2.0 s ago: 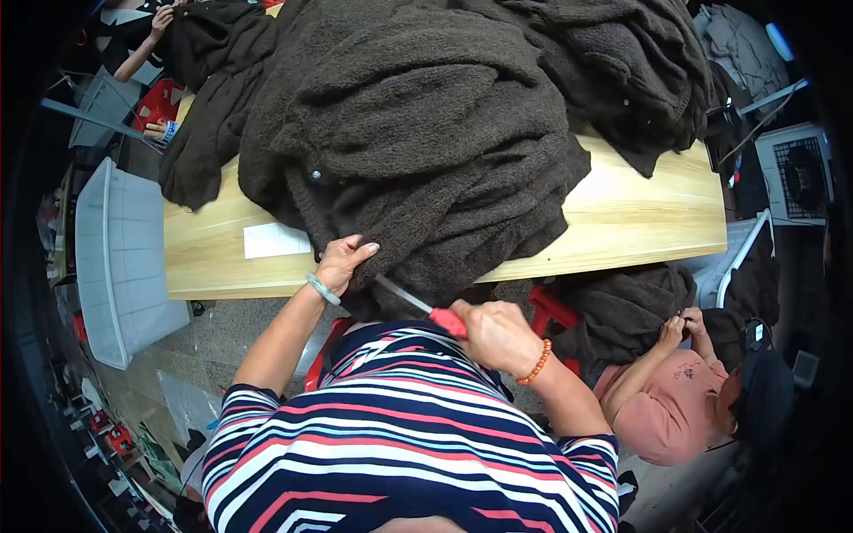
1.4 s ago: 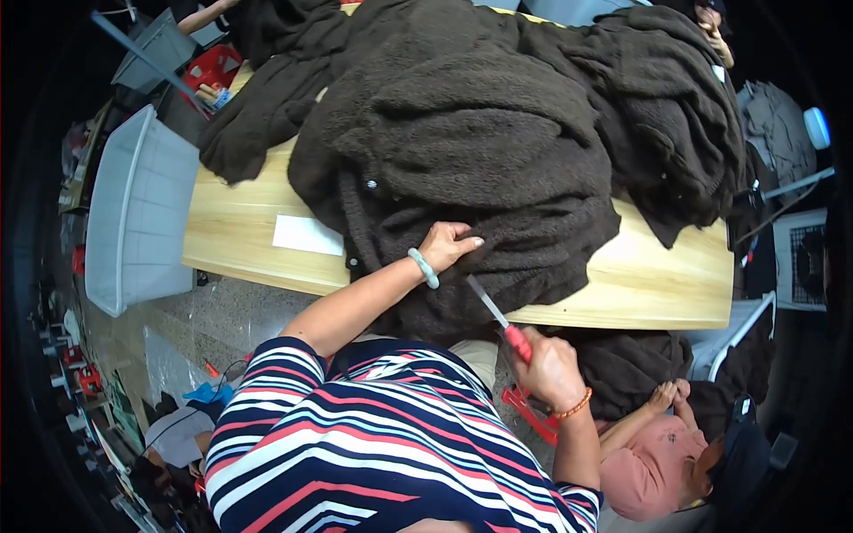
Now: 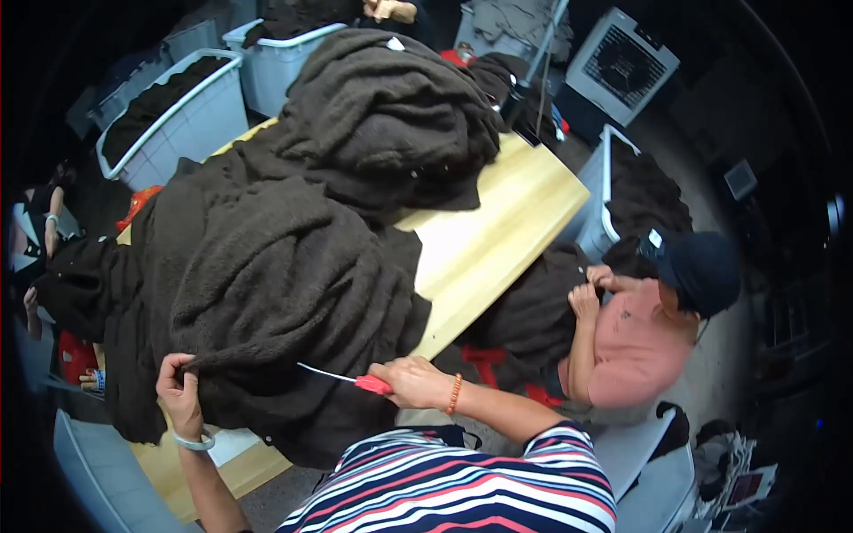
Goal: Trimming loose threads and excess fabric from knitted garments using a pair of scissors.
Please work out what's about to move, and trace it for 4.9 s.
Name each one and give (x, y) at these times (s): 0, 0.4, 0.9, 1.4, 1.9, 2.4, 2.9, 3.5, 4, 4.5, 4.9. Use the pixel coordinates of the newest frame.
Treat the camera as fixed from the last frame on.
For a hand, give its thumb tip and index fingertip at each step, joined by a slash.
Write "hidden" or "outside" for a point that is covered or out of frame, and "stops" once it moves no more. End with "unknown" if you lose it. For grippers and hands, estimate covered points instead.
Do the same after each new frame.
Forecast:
red-handled trimming tool: (359, 381) (371, 267) (395, 129) (416, 42) (436, 178) (392, 301) (379, 331) (359, 360) (375, 330) (346, 358) (353, 334)
dark brown knitted cardigan: (293, 304) (327, 296) (413, 129) (370, 76) (396, 135) stops
dark brown knitted cardigan: hidden hidden hidden hidden (290, 321) (278, 336) (278, 328) (304, 308) (319, 305) (299, 317) (302, 311)
left hand: (191, 366)/(190, 362) (442, 411)/(474, 394) (476, 81)/(485, 65) (370, 126)/(361, 116) (327, 405)/(295, 389) (324, 411)/(319, 410) (300, 354)/(287, 335) (285, 347)/(281, 336) (302, 324)/(292, 296) (282, 325)/(282, 320) (295, 304)/(283, 287)
right hand: (386, 391)/(382, 378) (393, 340)/(397, 331) (487, 137)/(498, 139) (411, 56)/(419, 58) (437, 198)/(425, 185) (405, 317)/(388, 300) (392, 342)/(378, 323) (380, 370)/(376, 356) (386, 345)/(386, 333) (360, 370)/(361, 359) (362, 350)/(361, 334)

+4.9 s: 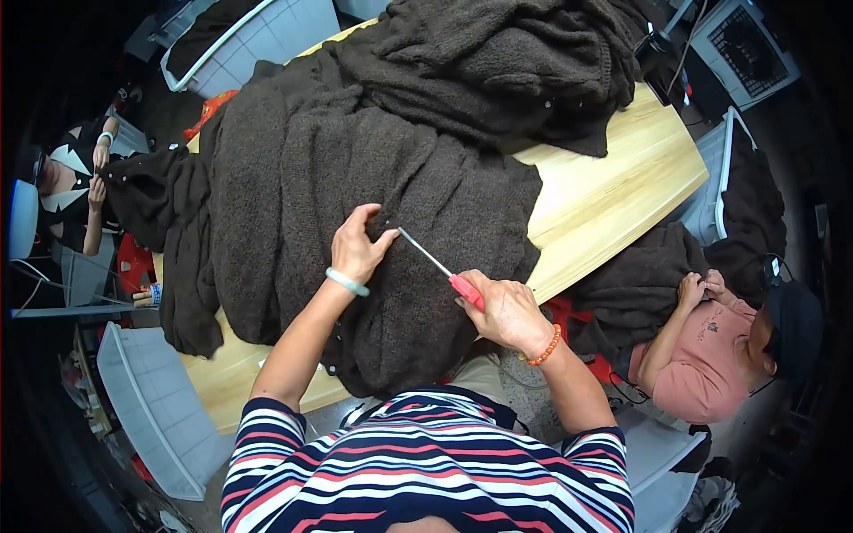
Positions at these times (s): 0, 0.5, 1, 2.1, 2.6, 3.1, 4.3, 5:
red-handled trimming tool: (456, 280) (440, 261) (442, 256) (440, 233) (491, 229) (442, 228) (478, 244) (499, 236)
dark brown knitted cardigan: (393, 233) (382, 236) (383, 232) (381, 231) (392, 225) (375, 226) (376, 243) (363, 246)
left hand: (388, 228)/(376, 207) (366, 223)/(368, 217) (365, 210)/(365, 207) (375, 189)/(379, 168) (390, 178)/(382, 180) (353, 179)/(355, 177) (361, 256)/(356, 249) (119, 139)/(117, 134)
right hand: (463, 300)/(465, 281) (450, 284)/(456, 270) (450, 280)/(457, 266) (448, 257)/(454, 242) (495, 249)/(499, 235) (464, 249)/(470, 242) (486, 266)/(483, 251) (499, 258)/(492, 241)

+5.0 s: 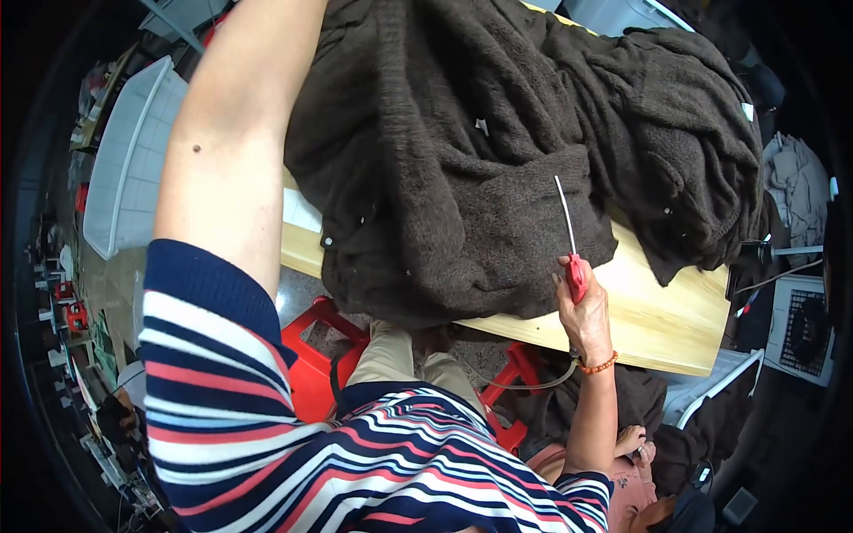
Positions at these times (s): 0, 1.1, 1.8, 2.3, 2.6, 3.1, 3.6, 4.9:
red-handled trimming tool: (574, 263) (668, 133) (595, 215) (523, 150) (585, 201) (548, 205) (574, 238) (541, 215)
dark brown knitted cardigan: (446, 173) (509, 110) (518, 126) (516, 116) (506, 124) (500, 122) (496, 133) (486, 129)
left hand: outside (403, 2)/(436, 10) (507, 87)/(505, 89) (436, 13)/(449, 20) (478, 93)/(460, 78) (479, 95)/(487, 96) (508, 142)/(512, 139) (501, 139)/(501, 143)
right hand: (559, 279)/(566, 261) (651, 155)/(656, 148) (586, 229)/(594, 217) (525, 176)/(531, 163) (572, 216)/(579, 205) (545, 228)/(554, 220) (564, 255)/(572, 246) (540, 238)/(550, 236)

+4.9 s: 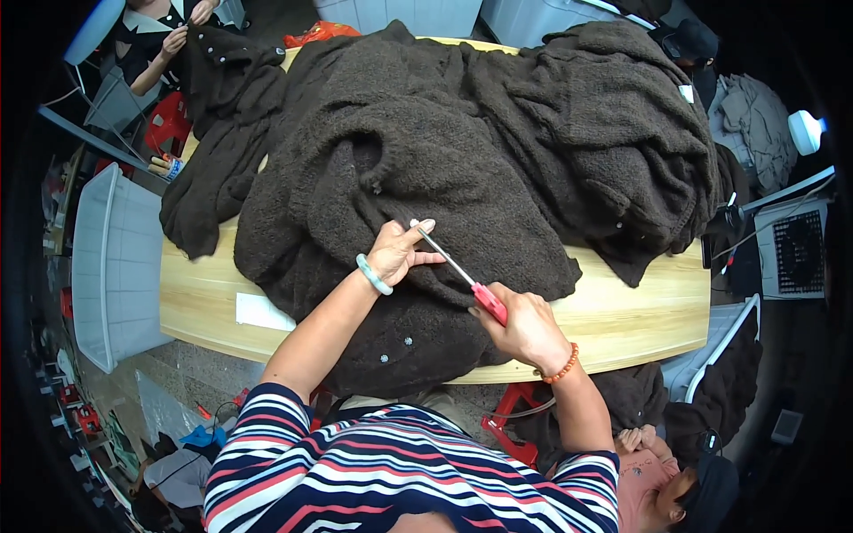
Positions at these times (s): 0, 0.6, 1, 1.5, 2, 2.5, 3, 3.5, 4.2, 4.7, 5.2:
red-handled trimming tool: (478, 289) (436, 248) (427, 244) (406, 315) (510, 332) (578, 340) (621, 344) (538, 335) (445, 402) (426, 418) (415, 404)
dark brown knitted cardigan: (413, 207) (408, 197) (410, 195) (478, 213) (695, 254) (744, 289) (661, 298) stops
dark brown knitted cardigan: (413, 344) (413, 344) (413, 344) (413, 344) (413, 344) (413, 344) (413, 344) (430, 271) (383, 282) (397, 307) (381, 314)
left hand: (427, 219)/(429, 222) (391, 187)/(390, 195) (388, 198)/(389, 204) (395, 213)/(405, 196) (743, 329)/(777, 268) (779, 244)/(782, 247) (592, 272)/(592, 270) (385, 369)/(377, 344) (400, 340)/(395, 321) (352, 375)/(341, 359) (331, 365)/(333, 357)
right hand: (482, 313)/(492, 305) (444, 273)/(459, 269) (437, 273)/(453, 269) (419, 337)/(428, 322) (668, 328)/(682, 308) (764, 304)/(780, 293) (615, 354)/(618, 353) (533, 350)/(537, 331) (449, 423)/(459, 407) (441, 432)/(436, 415) (426, 418)/(430, 404)

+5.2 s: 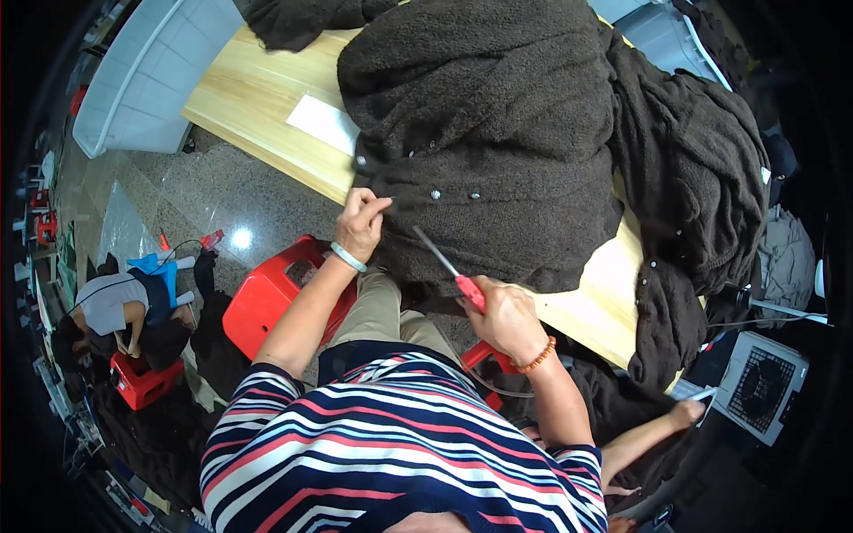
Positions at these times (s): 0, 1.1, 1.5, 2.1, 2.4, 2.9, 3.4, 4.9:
red-handled trimming tool: (461, 281) (427, 271) (476, 269) (510, 270) (514, 284) (444, 288) (502, 257) (543, 242)
dark brown knitted cardigan: (500, 160) (478, 147) (471, 142) (476, 141) (471, 146) (462, 142) (460, 134) (532, 122)
left hand: (373, 209)/(384, 198) (377, 211)/(371, 207) (425, 223)/(416, 201) (476, 198)/(474, 183) (447, 217)/(449, 202) (399, 224)/(398, 216) (443, 314)/(448, 306) (435, 225)/(445, 219)
right hand: (468, 300)/(476, 288) (439, 290)/(450, 282) (477, 289)/(487, 279) (506, 292)/(516, 284) (510, 303)/(520, 295) (457, 306)/(467, 294) (491, 278)/(504, 266) (527, 259)/(542, 241)

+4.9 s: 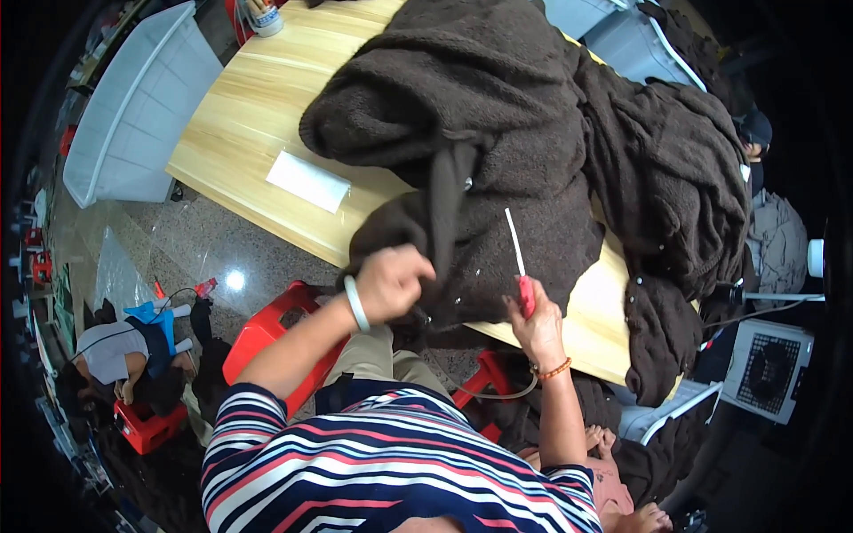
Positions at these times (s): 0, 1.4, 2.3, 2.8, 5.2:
red-handled trimming tool: (524, 281) (575, 301) (486, 329) (525, 311) (506, 344)
dark brown knitted cardigan: (486, 193) (498, 223) (489, 225) (497, 213) (465, 207)
left hand: (416, 276)/(425, 269) (432, 243)/(432, 215) (450, 241)/(445, 228) (498, 218)/(492, 215) (346, 217)/(316, 172)
right hand: (509, 299)/(523, 279) (559, 306)/(566, 297) (482, 353)/(489, 337) (522, 329)/(530, 323) (501, 362)/(507, 348)

